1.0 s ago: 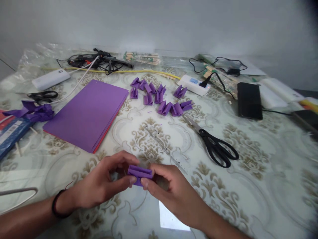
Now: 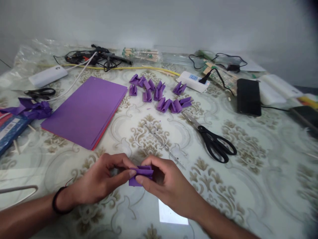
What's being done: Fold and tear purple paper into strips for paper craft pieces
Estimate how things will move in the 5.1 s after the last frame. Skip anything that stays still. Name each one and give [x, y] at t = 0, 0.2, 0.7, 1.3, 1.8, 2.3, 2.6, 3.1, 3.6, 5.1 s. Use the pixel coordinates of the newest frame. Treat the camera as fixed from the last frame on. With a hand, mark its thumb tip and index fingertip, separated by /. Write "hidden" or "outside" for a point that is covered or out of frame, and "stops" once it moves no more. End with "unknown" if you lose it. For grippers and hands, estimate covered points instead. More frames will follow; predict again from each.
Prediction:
left hand: [136, 170]/[136, 175] [136, 170]/[136, 175] [139, 174]/[141, 170] [136, 173]/[133, 180] [135, 177]/[128, 185] [137, 173]/[133, 185] [137, 174]/[131, 186] [139, 180]/[132, 189] [137, 172]/[133, 182] [134, 169]/[130, 191]
right hand: [136, 175]/[143, 178] [135, 175]/[143, 180] [138, 174]/[146, 187] [140, 172]/[152, 187] [135, 178]/[146, 189] [139, 176]/[148, 186] [138, 176]/[147, 187] [137, 179]/[143, 187] [140, 172]/[153, 185] [146, 169]/[160, 183]

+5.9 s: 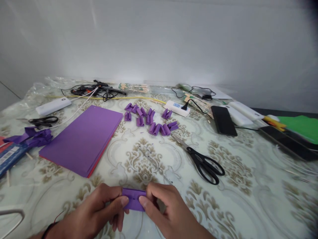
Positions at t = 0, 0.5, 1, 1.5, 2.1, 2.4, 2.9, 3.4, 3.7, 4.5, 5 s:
folded purple paper piece: [134, 199] [133, 199] [133, 198] [133, 195] [139, 226] [175, 134] [170, 143] stops
left hand: [129, 196]/[122, 228] [130, 197]/[123, 226] [130, 196]/[123, 224] [129, 194]/[121, 220] [120, 179]/[122, 208] [121, 182]/[122, 213] [128, 188]/[123, 214] [121, 183]/[120, 193] [103, 154]/[101, 140] [100, 154]/[101, 144] [99, 152]/[102, 144]
right hand: [140, 196]/[155, 212] [140, 196]/[155, 212] [140, 196]/[156, 212] [140, 195]/[153, 211] [146, 221]/[163, 234] [158, 165]/[148, 170] [141, 200]/[140, 209] [141, 200]/[140, 210] [140, 202]/[140, 212] stops

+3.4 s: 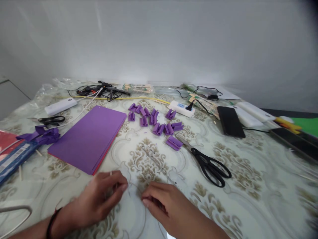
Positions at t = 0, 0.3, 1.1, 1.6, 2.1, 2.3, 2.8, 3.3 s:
left hand: [124, 181]/[123, 191] [107, 152]/[105, 139] [104, 153]/[105, 143] [104, 150]/[106, 143] [100, 146]/[102, 140] [99, 145]/[101, 139] [98, 144]/[100, 140] [108, 152]/[105, 138]

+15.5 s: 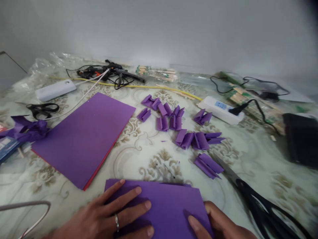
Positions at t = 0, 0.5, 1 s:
purple paper sheet: [157, 214] [160, 208] [165, 223]
left hand: outside/[157, 234] outside/[148, 231] outside/[150, 233]

